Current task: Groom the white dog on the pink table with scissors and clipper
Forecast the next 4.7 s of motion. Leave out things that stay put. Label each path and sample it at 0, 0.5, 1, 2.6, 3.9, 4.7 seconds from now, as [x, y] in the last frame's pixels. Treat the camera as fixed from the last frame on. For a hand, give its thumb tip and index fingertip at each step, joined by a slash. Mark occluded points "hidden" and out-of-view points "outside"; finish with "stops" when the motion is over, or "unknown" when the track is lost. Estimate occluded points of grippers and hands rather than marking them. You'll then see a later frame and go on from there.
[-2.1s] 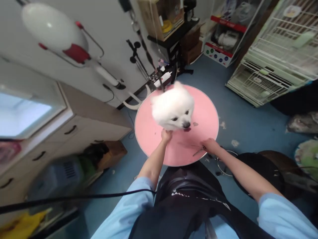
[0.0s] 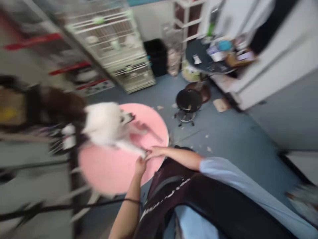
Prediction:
metal grooming scissors: [147, 151] [141, 152] [139, 150] [148, 105] [101, 122] [74, 119]
purple grooming comb: [153, 133] [153, 133] [153, 133] [122, 99] [136, 110] [136, 110]
fluffy white dog: [107, 125] [110, 128] [108, 130] [107, 133] [107, 141] [106, 130]
left hand: [147, 158]/[146, 162] [146, 158]/[146, 156] [146, 159]/[146, 156] [123, 126]/[125, 124] [118, 152]/[120, 150] [91, 125]/[97, 125]
right hand: [147, 161]/[148, 157] [147, 159]/[144, 157] [138, 154]/[137, 154] [142, 105]/[142, 108] [95, 124]/[99, 125] [83, 121]/[89, 118]

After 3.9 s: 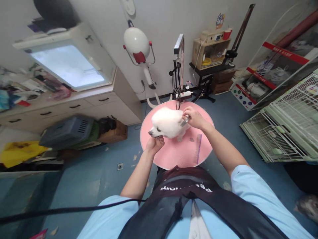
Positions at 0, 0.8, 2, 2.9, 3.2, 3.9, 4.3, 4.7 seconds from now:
metal grooming scissors: [185, 119] [184, 106] [188, 128] [188, 125] [188, 124] [184, 133] [184, 134] [187, 130]
fluffy white dog: [170, 123] [175, 126] [178, 125] [175, 124] [174, 125] [174, 125] stops
left hand: [160, 131]/[160, 133] [179, 116]/[180, 119] [175, 114]/[174, 116] [176, 113]/[175, 117] [176, 115]/[175, 118] [173, 114]/[173, 118] [174, 115]/[172, 119] [174, 116]/[174, 120]
right hand: [183, 117]/[182, 118] [184, 111]/[186, 114] [190, 142]/[187, 135] [191, 138]/[186, 133] [193, 138]/[188, 133] [182, 145]/[182, 139] [183, 147]/[182, 141] [189, 144]/[186, 138]

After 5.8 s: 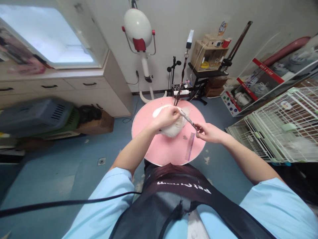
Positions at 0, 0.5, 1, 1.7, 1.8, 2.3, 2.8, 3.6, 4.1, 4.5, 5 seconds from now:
metal grooming scissors: [191, 123] [192, 124] [189, 110] [182, 132] [184, 132] [185, 129] [188, 128] [192, 125] [193, 124] [193, 123] [185, 129]
left hand: [177, 114]/[176, 118] [177, 113]/[177, 118] [178, 119]/[175, 120] [177, 117]/[173, 120] [177, 118]/[174, 120] [177, 117]/[175, 120] [178, 118]/[175, 121] [178, 121]/[173, 120] [178, 121]/[174, 122] [178, 120]/[173, 120] [177, 118]/[174, 120]
right hand: [198, 134]/[194, 131] [191, 133]/[190, 128] [178, 115]/[181, 119] [182, 146]/[180, 140] [183, 145]/[180, 139] [187, 142]/[184, 139] [190, 141]/[187, 137] [196, 135]/[193, 133] [200, 132]/[191, 125] [200, 132]/[192, 127] [185, 143]/[181, 136]

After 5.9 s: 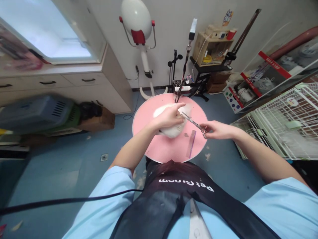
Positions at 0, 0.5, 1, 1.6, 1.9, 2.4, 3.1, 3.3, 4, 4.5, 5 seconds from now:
metal grooming scissors: [196, 123] [194, 121] [194, 120] [192, 131] [185, 135] [186, 126] [186, 130] [182, 142] [177, 133] [177, 130] [179, 127]
fluffy white dog: [171, 123] [172, 122] [172, 121] [176, 119] [175, 120] [175, 120] [179, 120] stops
left hand: [181, 121]/[186, 106] [178, 118]/[183, 111] [178, 120]/[178, 122] [176, 129]/[173, 132] [172, 125]/[171, 129] [172, 124]/[171, 127] [173, 123]/[170, 124] [173, 123]/[170, 123] [172, 122]/[172, 122] stops
right hand: [205, 136]/[203, 134] [203, 133]/[198, 130] [180, 125]/[180, 123] [180, 128]/[179, 131] [177, 132]/[175, 131] [178, 127]/[178, 131] [179, 132]/[181, 132] [176, 155]/[177, 148] [184, 143]/[182, 138] [186, 140]/[183, 137] [188, 138]/[185, 135]

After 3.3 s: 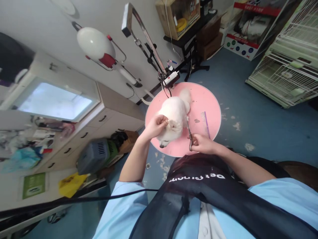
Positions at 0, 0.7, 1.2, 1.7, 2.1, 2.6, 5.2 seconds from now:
metal grooming scissors: [190, 133] [182, 126] [181, 124] [182, 120] [182, 122] [187, 122] [189, 82]
right hand: [190, 148]/[188, 141] [193, 132]/[189, 129] [193, 129]/[190, 127] [194, 126]/[190, 124] [196, 126]/[192, 124] [197, 131]/[192, 128] [179, 92]/[176, 89]

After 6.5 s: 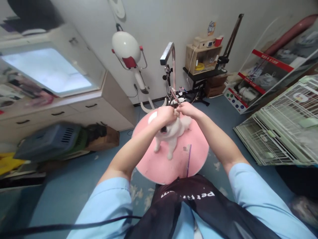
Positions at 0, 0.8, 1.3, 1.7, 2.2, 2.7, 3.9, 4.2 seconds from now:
metal grooming scissors: [177, 101] [186, 129] [183, 129] [188, 130] [184, 133] [186, 129] [187, 130] [190, 131]
left hand: [173, 116]/[171, 117] [172, 118]/[168, 118] [174, 119]/[171, 121] [174, 120]/[171, 121] [174, 120]/[171, 121] [174, 121]/[171, 122] stops
right hand: [178, 111]/[179, 112] [184, 140]/[184, 137] [186, 141]/[185, 139] [189, 141]/[188, 138] [186, 144]/[185, 142] [190, 143]/[189, 140] [190, 143]/[187, 139] [190, 140]/[189, 138]

